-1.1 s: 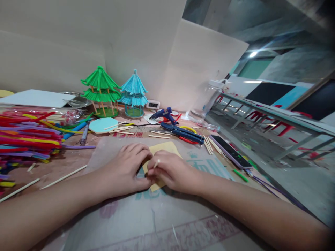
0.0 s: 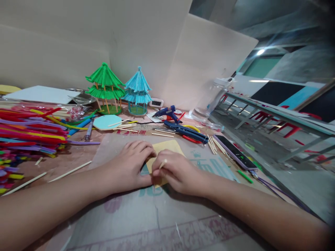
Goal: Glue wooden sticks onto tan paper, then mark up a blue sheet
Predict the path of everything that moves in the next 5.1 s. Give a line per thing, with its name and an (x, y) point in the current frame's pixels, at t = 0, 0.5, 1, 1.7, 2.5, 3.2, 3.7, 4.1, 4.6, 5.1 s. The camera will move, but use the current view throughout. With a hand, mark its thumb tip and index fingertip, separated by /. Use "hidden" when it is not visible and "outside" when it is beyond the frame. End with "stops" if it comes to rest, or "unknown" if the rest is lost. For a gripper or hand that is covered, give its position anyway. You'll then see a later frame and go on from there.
short wooden stick: (162, 166) (164, 148) (163, 148) (164, 155) (168, 144) (170, 145) (188, 133) (173, 150) (175, 152) (164, 173)
left hand: (155, 175)/(154, 160) (156, 175)/(154, 160) (156, 174)/(154, 160) (156, 174)/(154, 160) (156, 156)/(159, 159) (157, 160)/(160, 161) (158, 163)/(157, 160) (160, 158)/(161, 161) (163, 157)/(163, 164) (169, 158)/(171, 155)
right hand: (156, 163)/(156, 169) (160, 153)/(159, 159) (159, 156)/(158, 161) (157, 156)/(158, 162) (170, 139)/(167, 145) (171, 140)/(167, 147) (187, 123)/(187, 131) (167, 151)/(168, 152) (170, 152)/(168, 157) (164, 169)/(159, 179)

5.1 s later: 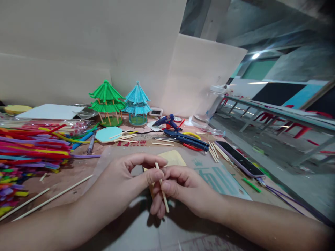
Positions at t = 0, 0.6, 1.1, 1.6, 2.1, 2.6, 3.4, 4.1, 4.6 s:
short wooden stick: (162, 187) (161, 187) (189, 156) (161, 172) (161, 170) (162, 167) (162, 159) (167, 156) (166, 160)
tan paper sheet: (166, 171) (167, 171) (166, 177) (162, 179) stops
left hand: (166, 171)/(169, 168) (167, 171)/(164, 169) (159, 166)/(159, 163) (152, 174)/(154, 171) (152, 178)/(152, 175) (152, 178)/(152, 174) (153, 178)/(152, 172) (155, 169)/(155, 171) (157, 174)/(158, 176)
right hand: (161, 184)/(158, 194) (158, 185)/(156, 193) (183, 159)/(173, 166) (154, 177)/(157, 185) (156, 173)/(156, 178) (156, 171)/(154, 175) (159, 168)/(156, 171) (165, 152)/(166, 158) (165, 156)/(165, 160)

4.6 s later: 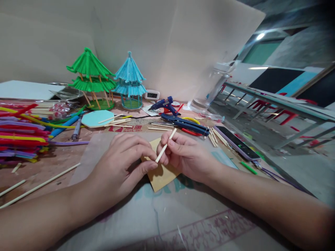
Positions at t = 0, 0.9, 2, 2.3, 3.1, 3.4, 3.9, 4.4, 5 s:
short wooden stick: (166, 145) (185, 138) (179, 137) (163, 147) (158, 149) (159, 145) (158, 149) (164, 136) (165, 144)
tan paper sheet: (163, 165) (165, 165) (165, 165) (167, 171) (167, 168) (167, 168) (167, 168) (167, 168) (167, 171)
left hand: (155, 160)/(156, 163) (154, 165)/(154, 163) (154, 165)/(154, 160) (157, 175)/(156, 155) (155, 176)/(157, 150) (155, 176)/(157, 148) (155, 176)/(156, 149) (155, 176)/(155, 146) (155, 161)/(159, 166)
right hand: (165, 141)/(164, 145) (184, 124)/(182, 141) (176, 126)/(177, 136) (158, 150)/(159, 156) (155, 153)/(154, 156) (157, 149)/(155, 153) (157, 148)/(155, 152) (161, 138)/(161, 143) (163, 137)/(163, 141)

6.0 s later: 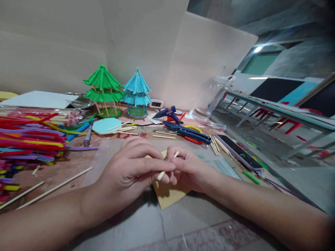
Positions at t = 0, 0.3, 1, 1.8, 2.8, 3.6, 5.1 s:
short wooden stick: (168, 166) (162, 169) (162, 173) (171, 170) (165, 148) (164, 156) (168, 154)
tan paper sheet: (170, 179) (171, 175) (172, 175) (170, 175) (171, 178) (171, 176) (169, 172)
left hand: (163, 167)/(175, 170) (166, 157)/(163, 174) (165, 159)/(156, 175) (164, 149)/(161, 168) (156, 177)/(155, 164) (157, 176)/(154, 166) (160, 162)/(163, 168)
right hand: (171, 159)/(169, 165) (162, 179)/(163, 182) (161, 182)/(159, 187) (170, 175)/(157, 175) (163, 154)/(161, 160) (161, 161)/(161, 166) (169, 147)/(169, 154)

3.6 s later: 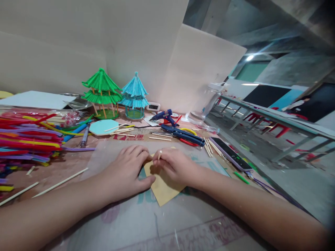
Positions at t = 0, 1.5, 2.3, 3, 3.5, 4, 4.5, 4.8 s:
short wooden stick: (159, 158) (163, 155) (167, 154) (170, 155) (167, 158) (165, 156) (169, 175) (165, 177)
tan paper sheet: (165, 177) (163, 172) (164, 171) (164, 171) (166, 169) stops
left hand: (152, 177)/(149, 168) (154, 162)/(157, 169) (156, 167)/(158, 172) (155, 168)/(160, 172) (157, 171)/(158, 177) (157, 172)/(156, 179) (152, 159)/(156, 154) (152, 159)/(154, 159)
right hand: (156, 163)/(156, 167) (163, 149)/(163, 155) (168, 147)/(165, 149) (170, 149)/(168, 148) (161, 161)/(161, 165) (170, 157)/(168, 144) (161, 163)/(160, 170) (156, 165)/(153, 170)

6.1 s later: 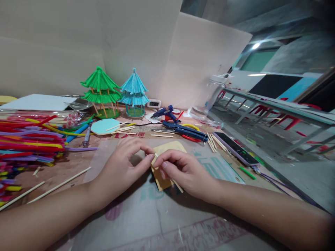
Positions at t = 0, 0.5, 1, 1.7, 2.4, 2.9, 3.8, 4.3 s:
short wooden stick: (169, 174) (167, 177) (167, 156) (199, 141) (161, 163) (161, 157) (159, 154) (160, 146)
left hand: (151, 153)/(152, 157) (151, 154)/(152, 160) (154, 164)/(155, 159) (155, 174)/(155, 163) (159, 178)/(154, 165) stops
right hand: (158, 164)/(155, 168) (160, 166)/(150, 171) (167, 150)/(162, 144) (197, 143)/(195, 150) (156, 163)/(160, 170) (158, 157)/(157, 162) (156, 156)/(156, 161) (155, 155)/(155, 160)

